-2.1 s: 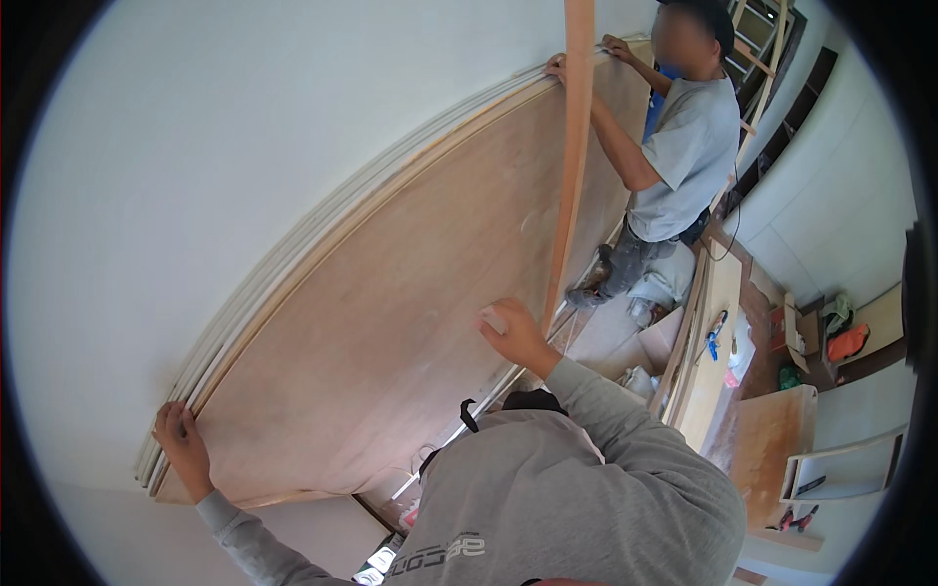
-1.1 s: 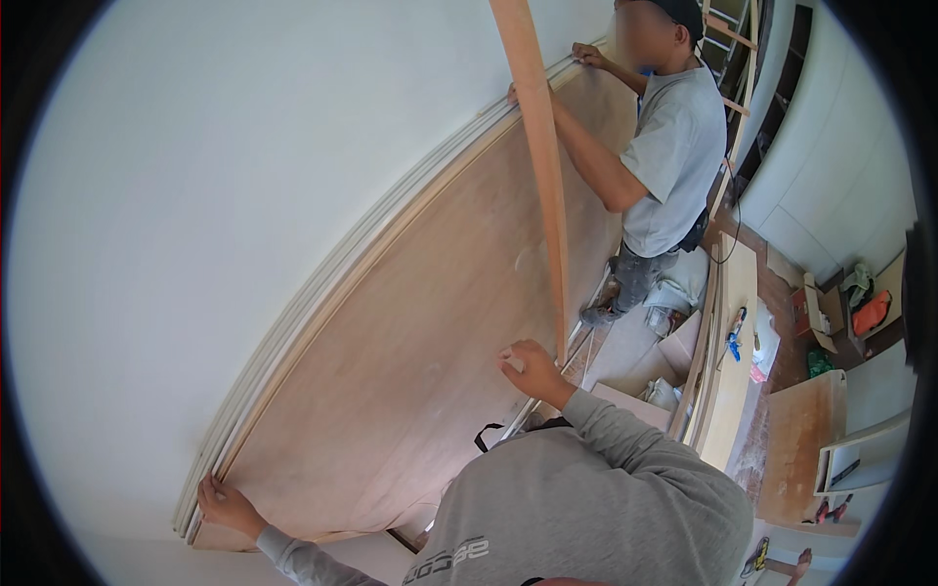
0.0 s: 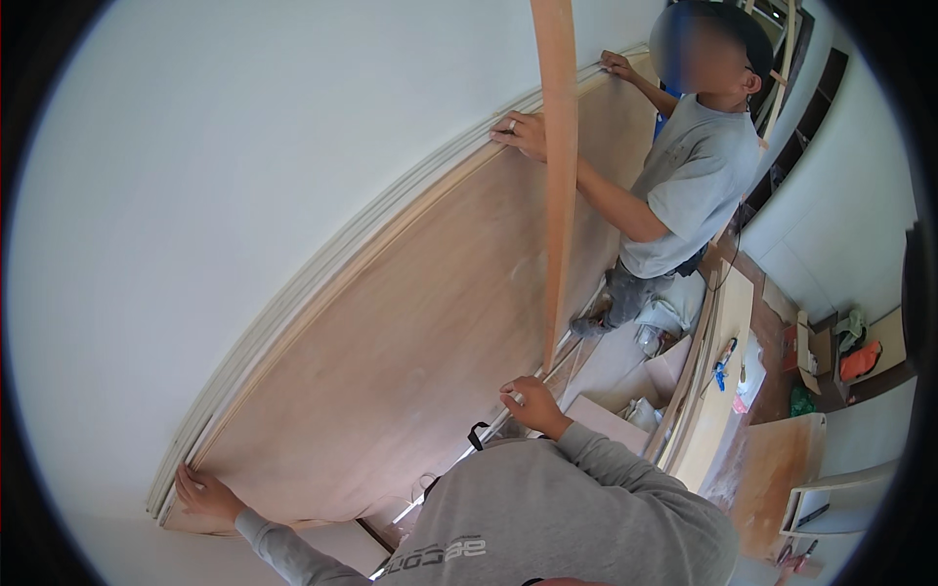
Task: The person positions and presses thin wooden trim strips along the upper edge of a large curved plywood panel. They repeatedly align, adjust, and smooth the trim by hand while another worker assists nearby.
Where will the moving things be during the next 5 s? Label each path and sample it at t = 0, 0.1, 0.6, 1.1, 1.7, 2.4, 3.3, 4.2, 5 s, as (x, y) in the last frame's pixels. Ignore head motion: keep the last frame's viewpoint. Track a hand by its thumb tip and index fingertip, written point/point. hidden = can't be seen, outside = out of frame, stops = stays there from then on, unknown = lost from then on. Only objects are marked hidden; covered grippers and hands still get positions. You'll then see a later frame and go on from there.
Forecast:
long thin gold trim strip: (396, 209) (396, 214) (390, 215) (424, 188) (452, 171) (466, 154) (471, 151) stops
left hand: (186, 470)/(181, 465) (187, 470)/(181, 466) (186, 470)/(181, 464) (188, 469)/(182, 462) (193, 468)/(188, 463) (192, 461)/(186, 457) (193, 461)/(187, 455) (193, 456)/(187, 451) (192, 444)/(187, 440)

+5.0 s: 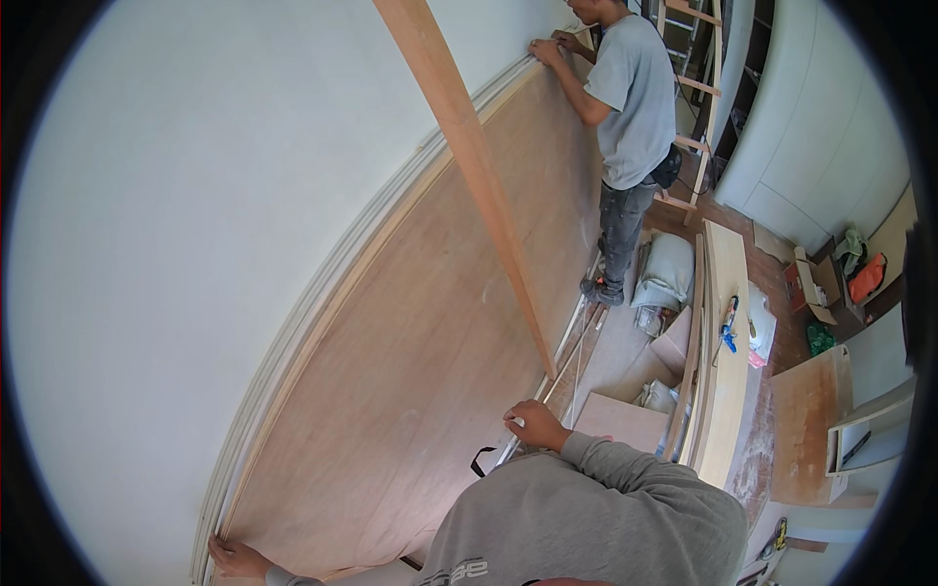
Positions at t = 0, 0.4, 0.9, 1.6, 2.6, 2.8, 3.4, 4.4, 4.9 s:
long thin gold trim strip: (415, 176) (415, 172) (416, 170) (420, 167) (424, 153) (426, 148) (428, 148) (430, 153) (433, 156)
left hand: (215, 540)/(209, 536) (211, 537)/(206, 533) (211, 533)/(206, 529) (208, 523)/(202, 520) (199, 510)/(199, 511) (198, 506)/(199, 507) (194, 495)/(194, 490) (203, 499)/(200, 491) (211, 501)/(206, 492)
right hand: (508, 423)/(509, 420) (507, 421)/(507, 417) (506, 418)/(506, 414) (508, 414)/(509, 411) (511, 409)/(511, 406) (510, 405)/(510, 402) (512, 397)/(513, 394) stops

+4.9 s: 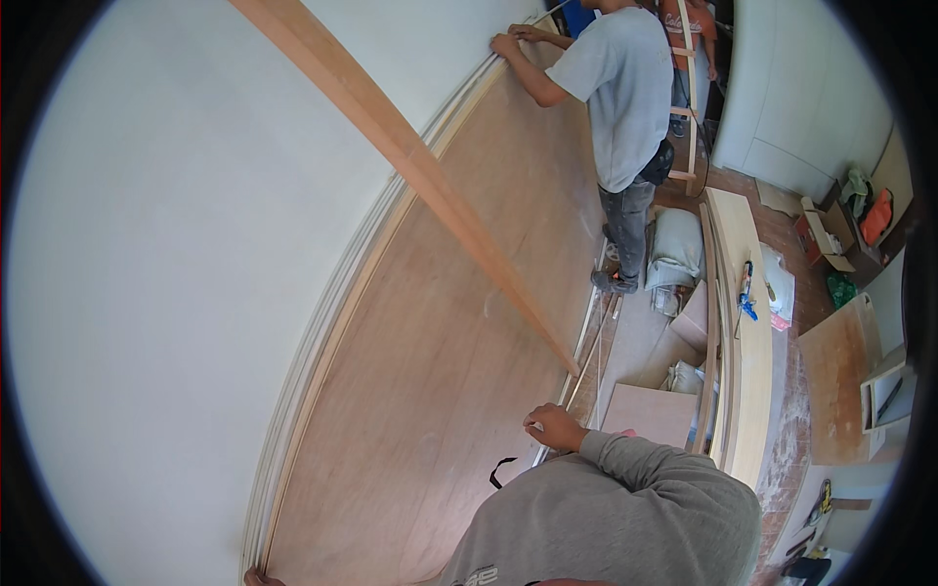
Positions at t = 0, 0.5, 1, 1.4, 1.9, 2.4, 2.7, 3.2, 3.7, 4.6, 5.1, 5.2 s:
long thin gold trim strip: (400, 188) (400, 183) (402, 183) (403, 185) (409, 189) (402, 194) (417, 183) (422, 172) (431, 164) (440, 144) stops
left hand: (262, 574)/(256, 566) (262, 572)/(256, 565) (261, 574)/(257, 569) (263, 568)/(258, 564) (266, 567)/(263, 563) (260, 562)/(260, 559) (253, 538)/(247, 534) (247, 522)/(237, 522) (236, 515)/(229, 519) (222, 492)/(213, 495) (228, 502)/(223, 507) (227, 502)/(223, 507)
right hand: (529, 430)/(528, 426) (525, 428)/(528, 426) (526, 432)/(532, 428) (527, 424)/(531, 419) (476, 234)/(493, 190) (417, 186)/(438, 156) (421, 168)/(444, 154) (421, 164)/(443, 148) (419, 156)/(442, 144) (432, 128)/(455, 120) (425, 135)/(448, 126) (425, 136)/(449, 125)

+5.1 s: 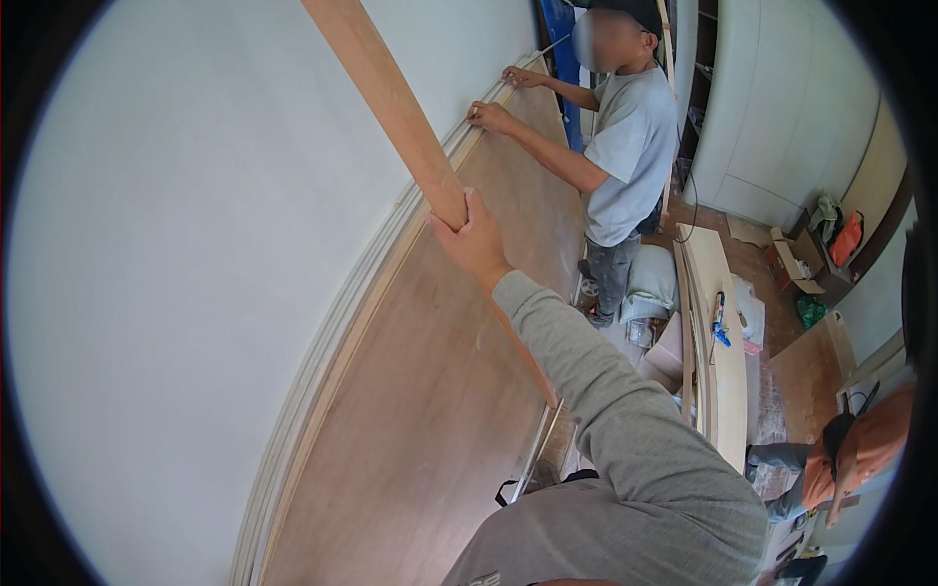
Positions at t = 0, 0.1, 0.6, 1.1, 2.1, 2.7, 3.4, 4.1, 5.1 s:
long thin gold trim strip: (418, 207) (419, 207) (412, 215) (383, 274) (351, 364) (313, 532) (309, 557) (311, 572) (335, 563)
white protective film strip: hidden hidden hidden hidden hidden outside outside outside (310, 541)
left hand: outside outside outside outside outside outside outside outside (308, 559)/(298, 557)
right hand: (430, 218)/(457, 204) (431, 218)/(458, 204) (428, 227)/(454, 207) (430, 245)/(454, 220) (437, 258)/(466, 232) (454, 237)/(480, 209) (458, 246)/(486, 224) (455, 258)/(490, 221) (373, 499)/(366, 493)

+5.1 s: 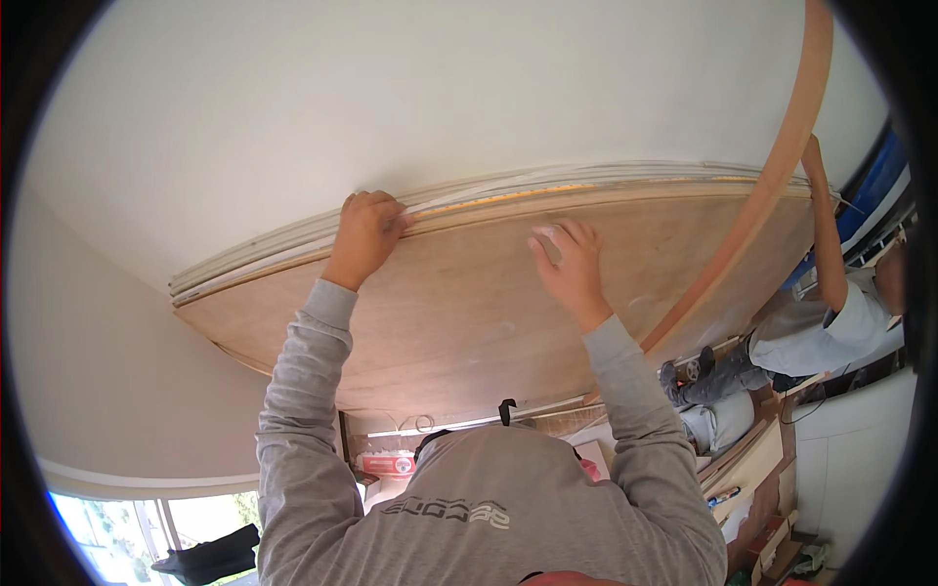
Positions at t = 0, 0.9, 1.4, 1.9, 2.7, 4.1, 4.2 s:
white protective film strip: (528, 176) (434, 130) (616, 65) (658, 122) hidden hidden hidden
left hand: (411, 221)/(403, 211) (364, 152)/(364, 141) (349, 110)/(360, 89) (373, 131)/(380, 119) (261, 216)/(162, 159) (343, 271)/(338, 264) (345, 282)/(342, 278)
right hand: (536, 244)/(539, 234) (512, 213)/(507, 199) (503, 227)/(499, 208) stops

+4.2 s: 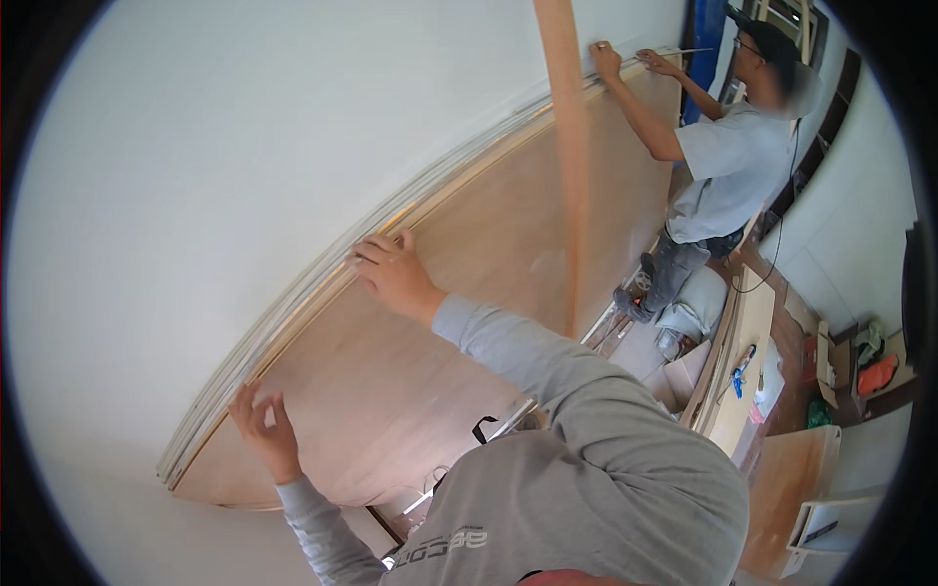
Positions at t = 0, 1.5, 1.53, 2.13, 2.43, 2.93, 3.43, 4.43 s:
long thin gold trim strip: (444, 182) (444, 182) (444, 182) (444, 182) (444, 182) (444, 182) (381, 260) (394, 239)
left hand: (275, 395)/(270, 394) (429, 413)/(421, 413) (430, 415)/(422, 416) (409, 511)/(403, 508) (417, 438)/(409, 435) (344, 382)/(337, 385) (258, 405)/(246, 396) (246, 406)/(242, 406)
right hand: (361, 275)/(352, 263) (382, 317)/(377, 307) (392, 329)/(388, 320) (622, 473)/(629, 474) (588, 466)/(594, 463) (600, 463)/(604, 463) (614, 407)/(613, 410) (616, 416)/(618, 418)

